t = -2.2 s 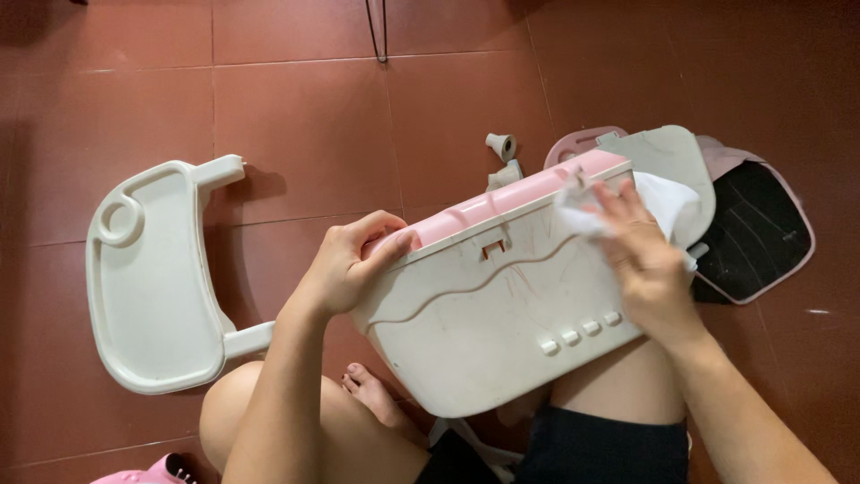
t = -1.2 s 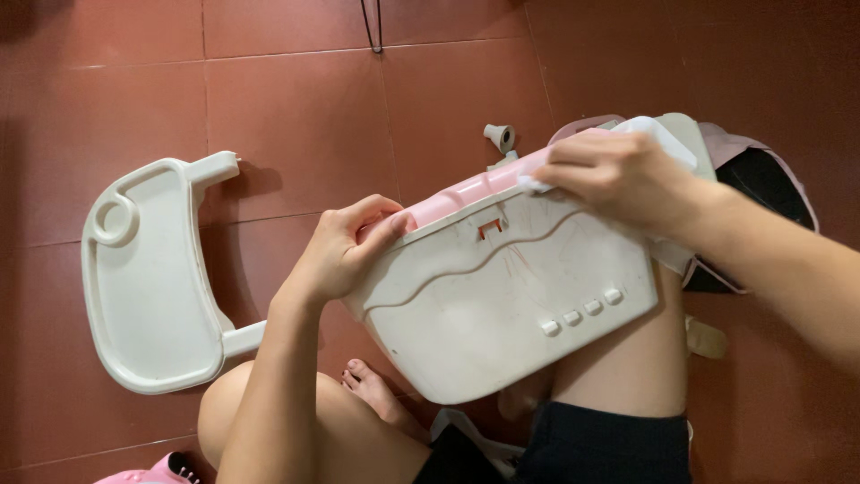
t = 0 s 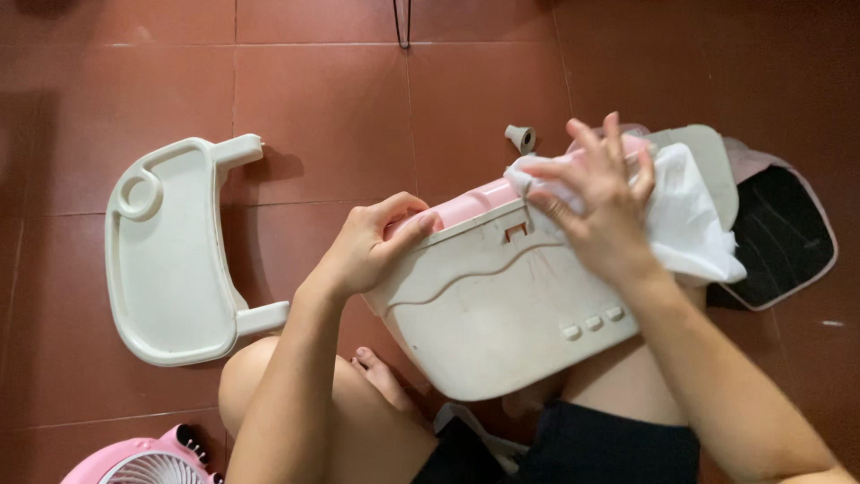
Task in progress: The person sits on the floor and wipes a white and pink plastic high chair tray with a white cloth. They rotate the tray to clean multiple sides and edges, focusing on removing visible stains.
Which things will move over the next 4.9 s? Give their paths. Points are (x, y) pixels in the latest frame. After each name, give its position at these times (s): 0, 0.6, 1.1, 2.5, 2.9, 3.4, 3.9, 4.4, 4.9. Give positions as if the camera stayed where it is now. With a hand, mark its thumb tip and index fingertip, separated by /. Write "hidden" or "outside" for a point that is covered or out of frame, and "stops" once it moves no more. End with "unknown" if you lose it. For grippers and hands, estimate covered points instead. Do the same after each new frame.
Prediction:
white and pink plastic high chair part: (527, 276) (525, 274) (528, 274) (525, 271) (554, 294) (523, 289) (525, 282) stops
white cloth: (665, 212) (646, 215) (669, 215) (507, 312) (465, 275) (150, 328) (372, 282) (371, 283) (337, 285)
left hand: (432, 217)/(430, 222) (430, 216)/(429, 219) (433, 216)/(432, 220) (425, 211)/(412, 202) (439, 287)/(437, 274) (326, 322)/(302, 335) (476, 243)/(478, 231) (473, 238)/(472, 229) (377, 252)/(371, 247)
right hand: (529, 197)/(533, 174) (503, 210)/(516, 197) (511, 201)/(530, 196) (425, 352)/(411, 355) (506, 119)/(482, 122) (465, 169)/(476, 146) (458, 185)/(474, 183) stops

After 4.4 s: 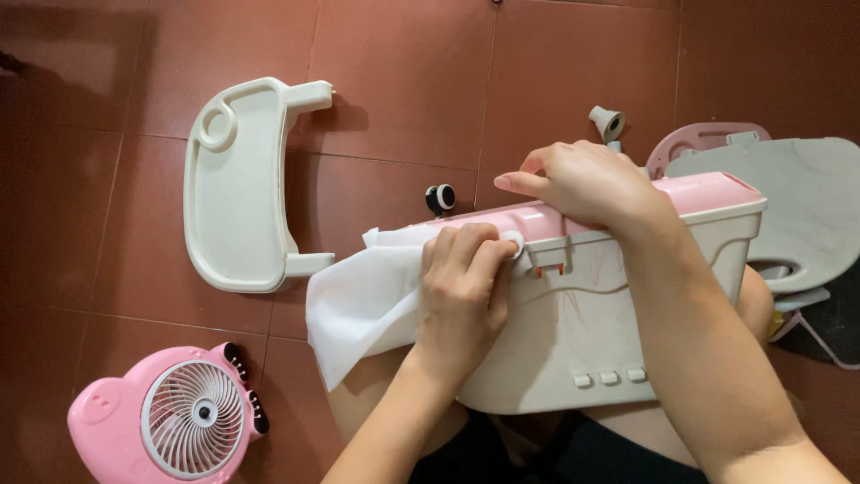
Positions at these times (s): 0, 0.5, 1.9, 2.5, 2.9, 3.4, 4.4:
white cloth: (387, 293) (348, 293) (416, 334) (448, 336) (461, 320) (455, 325) (474, 325)
left hand: (510, 257)/(509, 250) (398, 261)/(389, 258) (445, 326)/(463, 320) (497, 272)/(495, 255) (514, 259)/(510, 261) (446, 271)/(454, 261) (533, 267)/(542, 257)

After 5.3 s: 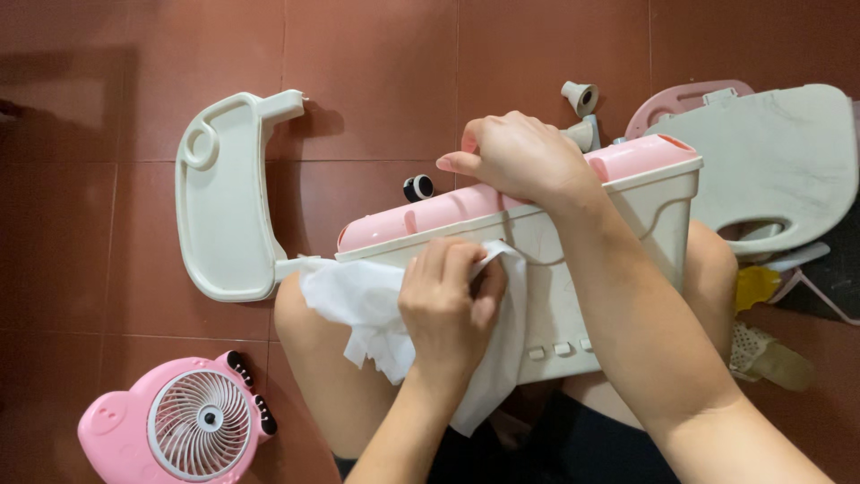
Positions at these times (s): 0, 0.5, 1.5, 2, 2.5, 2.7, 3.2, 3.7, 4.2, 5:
white and pink plastic high chair part: (531, 269) (529, 265) (517, 263) stops
white cloth: (410, 320) (414, 318) (395, 327) (112, 249) (344, 310) (332, 324) (346, 311) (350, 312) (342, 325) (345, 333)
left hand: (489, 257)/(477, 250) (484, 254)/(463, 254) (466, 278)/(452, 272) (86, 315)/(134, 324) (385, 327)/(353, 326) (374, 260)/(352, 250) (388, 269)/(394, 251) (395, 248)/(396, 240) (345, 257)/(347, 247) (355, 245)/(347, 244)

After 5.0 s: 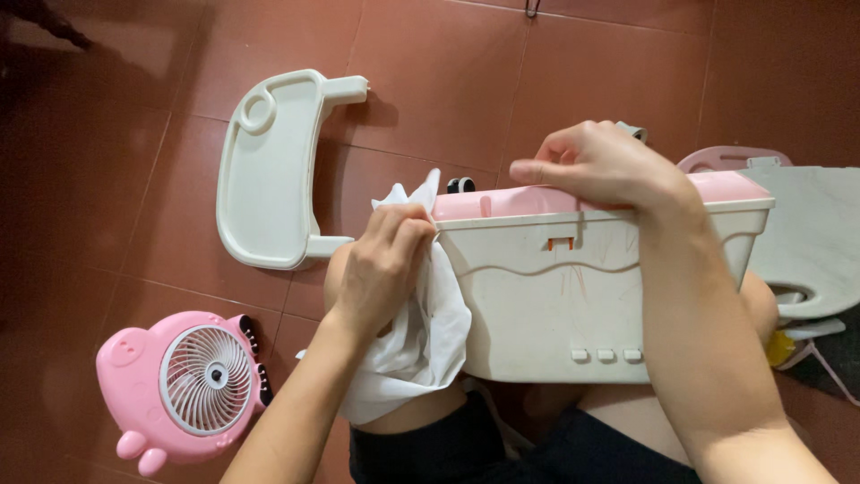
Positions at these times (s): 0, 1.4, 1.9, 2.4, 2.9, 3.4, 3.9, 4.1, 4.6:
white and pink plastic high chair part: (578, 280) (580, 278) (591, 263) (614, 254) (610, 248) (617, 244) (605, 246) (602, 242) (613, 231)
white cloth: (410, 312) (445, 287) (424, 293) (419, 289) (405, 254) (410, 262) (384, 200) (384, 202) (411, 247)
left hand: (435, 231)/(431, 227) (513, 227)/(515, 217) (506, 287)/(499, 280) (434, 179)/(436, 168) (458, 180)/(457, 178) (428, 173)/(423, 166) (469, 181)/(462, 172) (421, 178)/(420, 168) (425, 199)/(429, 181)
right hand: (518, 172)/(546, 175) (531, 166)/(556, 177) (552, 150)/(570, 160) (564, 150)/(572, 158) (574, 138)/(579, 152) (581, 133)/(582, 149) (572, 135)/(579, 151) (573, 138)/(579, 153) (597, 131)/(598, 143)

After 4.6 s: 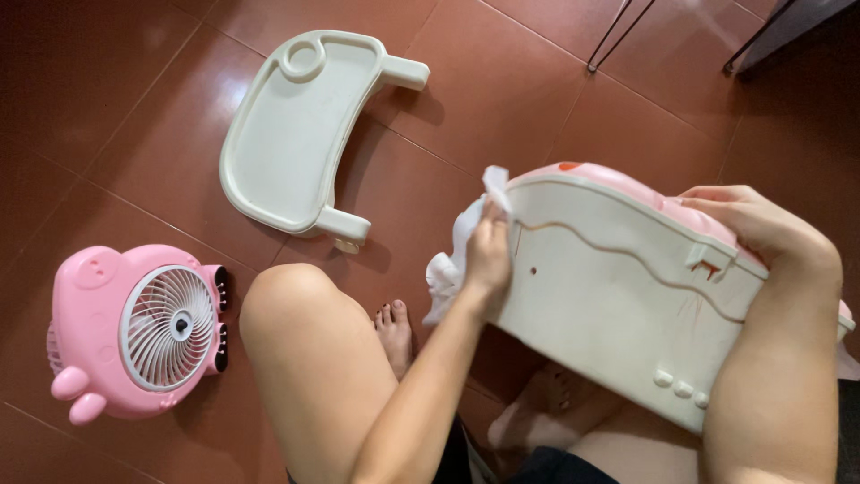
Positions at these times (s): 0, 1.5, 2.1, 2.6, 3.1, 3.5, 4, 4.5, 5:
white and pink plastic high chair part: (658, 296) (657, 302) (669, 284) (689, 303) (706, 280) (690, 275) (679, 279) (674, 273) (687, 269)
white cloth: (460, 249) (511, 212) (612, 281) (661, 309) (654, 318) outside (773, 321) (769, 300) (799, 293)
left hand: (498, 208)/(496, 194) (539, 233)/(544, 214) (715, 356)/(727, 346) (690, 289)/(695, 200) (630, 224)/(631, 181) (634, 209)/(606, 186) (636, 205)/(601, 187) stops
right hand: (678, 205)/(667, 216) (673, 192)/(666, 206) (674, 183)/(671, 190) (754, 127)/(767, 114) (677, 339)/(693, 334) (773, 354)/(792, 348) (643, 270)/(655, 261) (632, 272)/(626, 254) (646, 263)/(654, 255)

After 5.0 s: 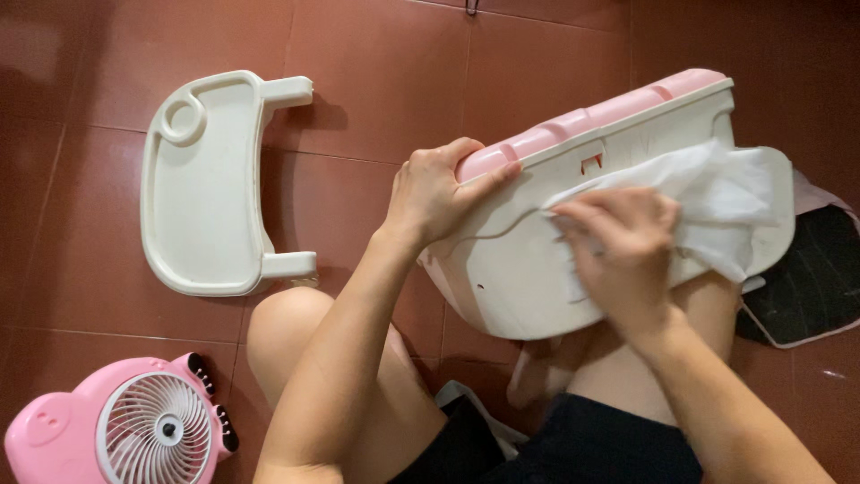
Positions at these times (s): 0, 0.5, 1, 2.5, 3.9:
white and pink plastic high chair part: (589, 212) (573, 227) (561, 227) (593, 230) (598, 220)
white cloth: (685, 202) (610, 222) (678, 244) (707, 247) (712, 222)
left hand: (516, 170)/(490, 161) (515, 176)/(480, 167) (513, 178)/(480, 168) (511, 179)/(473, 165) (533, 182)/(497, 163)
right hand: (551, 223)/(554, 213) (476, 261)/(466, 253) (596, 223)/(608, 219) (704, 209)/(717, 196) (606, 227)/(613, 211)

